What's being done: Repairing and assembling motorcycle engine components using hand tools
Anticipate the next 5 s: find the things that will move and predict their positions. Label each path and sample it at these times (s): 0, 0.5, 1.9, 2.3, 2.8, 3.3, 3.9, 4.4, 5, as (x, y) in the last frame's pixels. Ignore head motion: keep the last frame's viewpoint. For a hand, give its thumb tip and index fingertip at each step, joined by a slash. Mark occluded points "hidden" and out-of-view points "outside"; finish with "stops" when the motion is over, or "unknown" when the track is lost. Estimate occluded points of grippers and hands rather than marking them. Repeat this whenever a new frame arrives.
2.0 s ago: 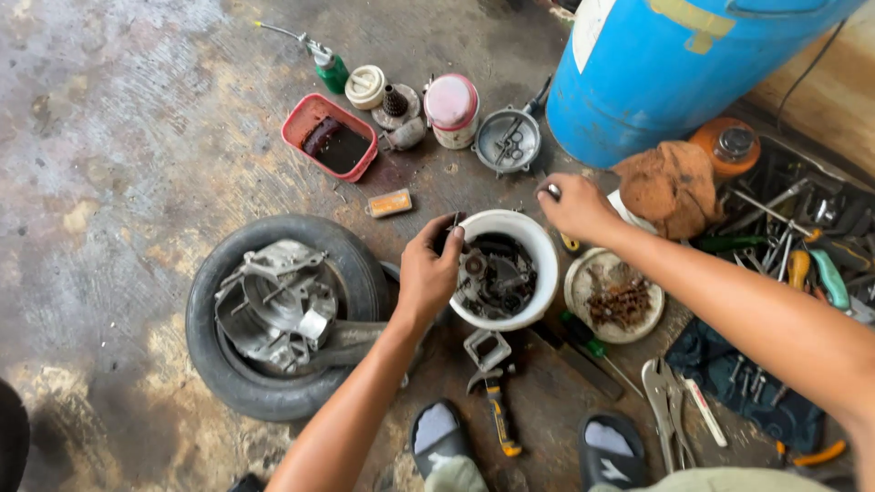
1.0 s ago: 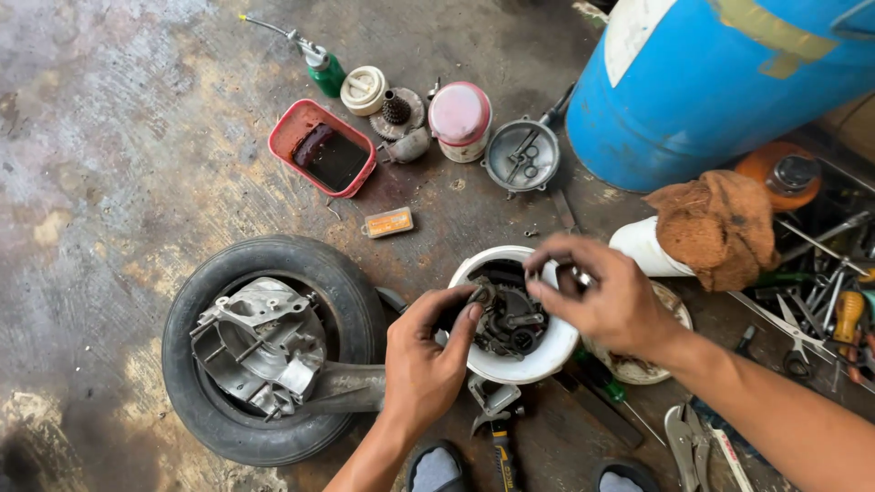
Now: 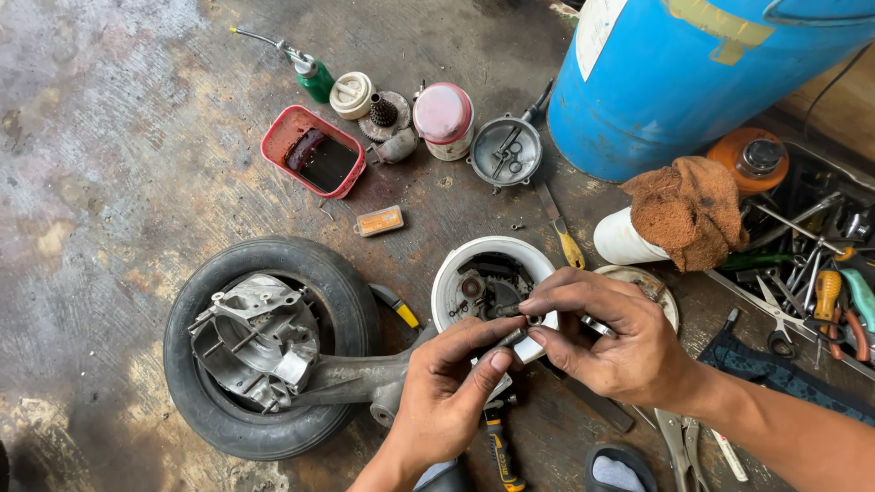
dark metal stud bolt: (510, 339) (509, 351) (457, 314) (457, 314) (454, 309) (453, 291) (472, 313) (447, 321) (446, 324)
silver open-end wrench: (595, 325) (595, 337) (538, 246) (555, 222) (549, 237) (602, 242) (461, 279) (436, 303) (429, 309)
white plastic parts bucket: (494, 299) (494, 299) (504, 321) (503, 323) (501, 313) (492, 299) (488, 314) (485, 303) (487, 315)
left hand: (508, 358)/(524, 330) (511, 369)/(525, 337) (463, 327)/(460, 317) (453, 330)/(457, 316) (457, 313)/(452, 306) (454, 301)/(455, 290) (472, 319)/(474, 313) (447, 327)/(448, 319) (448, 330)/(451, 322)
right hand: (540, 340)/(532, 314) (538, 347)/(543, 317) (530, 264)/(530, 253) (553, 236)/(549, 221) (518, 236)/(516, 231) (588, 240)/(575, 220) (480, 272)/(474, 257) (484, 322)/(494, 327) (463, 334)/(475, 345)

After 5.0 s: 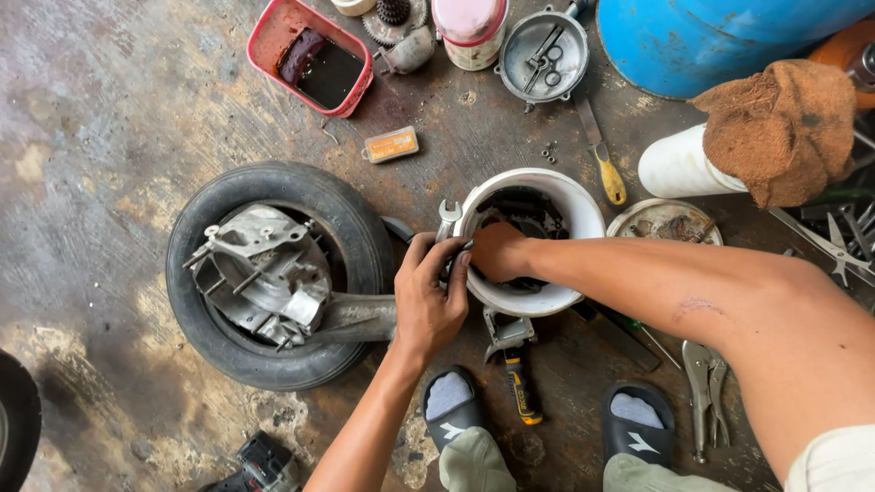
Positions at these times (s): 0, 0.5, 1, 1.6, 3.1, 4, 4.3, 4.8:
dark metal stud bolt: (465, 246) (458, 258) (458, 267) (523, 289) (541, 301) (548, 300) (547, 306) (565, 318)
silver open-end wrench: (446, 228) (438, 239) (431, 248) (489, 254) (502, 268) (505, 266) (508, 268) (528, 283)
small metal nut: hidden hidden (535, 255) (607, 278) (607, 285) (578, 282) (564, 296) (631, 287)
white plastic parts bucket: (530, 242) (527, 223) stops
left hand: (467, 253)/(471, 244) (459, 264)/(463, 255) (460, 279)/(464, 263) (523, 305)/(530, 277) (537, 320)/(543, 293) (543, 319)/(543, 295) (550, 321)/(546, 298) (548, 337)/(561, 311)
right hand: (479, 252)/(491, 264) (504, 248)/(510, 256) (538, 264)/(543, 233) (612, 305)/(608, 269) (627, 305)/(609, 267) (598, 294)/(586, 275) (580, 314)/(571, 297) (639, 299)/(629, 274)

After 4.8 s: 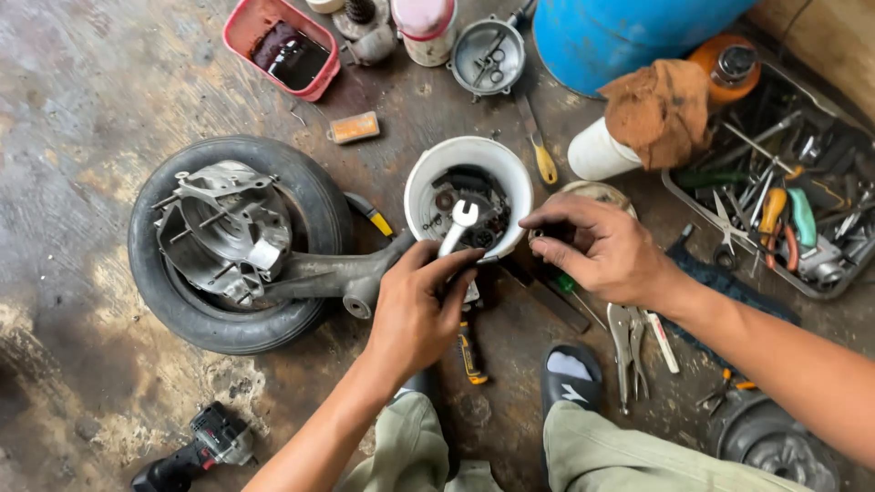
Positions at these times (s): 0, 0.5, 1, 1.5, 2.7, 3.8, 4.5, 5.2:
dark metal stud bolt: (483, 260) (497, 270) (470, 265) (504, 290) (498, 262) (445, 254) (481, 285) (462, 266)
silver open-end wrench: (454, 235) (475, 256) (440, 248) (492, 273) (497, 292) stops
small metal nut: (532, 235) (521, 282) (514, 311) stops
dark wire brush: (550, 298) (550, 298) (550, 298) (579, 251) (546, 253) (513, 225) (562, 221) (550, 243)
left hand: (470, 276)/(479, 254) (490, 285)/(491, 271) (463, 283)/(459, 274) (498, 304)/(498, 293) (490, 269)/(499, 268) (436, 270)/(463, 286) (470, 303)/(494, 311) (452, 279)/(474, 283)
right hand: (539, 246)/(531, 227) (514, 313)/(510, 304) (528, 297)/(543, 285) (555, 283)/(569, 275) (538, 266)/(552, 232) (533, 234)/(517, 213) (559, 245)/(532, 232) (532, 267)/(543, 277)

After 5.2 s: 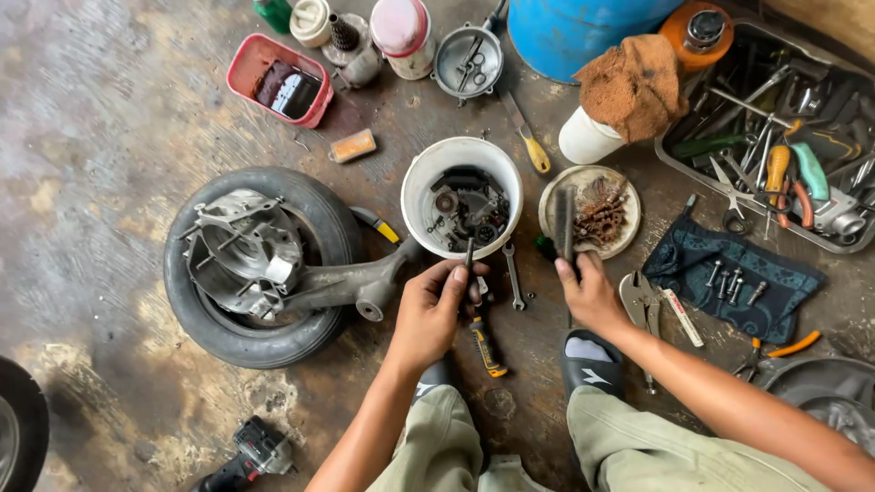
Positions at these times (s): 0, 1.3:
dark metal stud bolt: (469, 258) (511, 306)
dark wire brush: (565, 235) (557, 306)
left hand: (460, 271)/(482, 273) (504, 322)/(508, 306)
right hand: (551, 260)/(565, 269) (554, 310)/(549, 284)

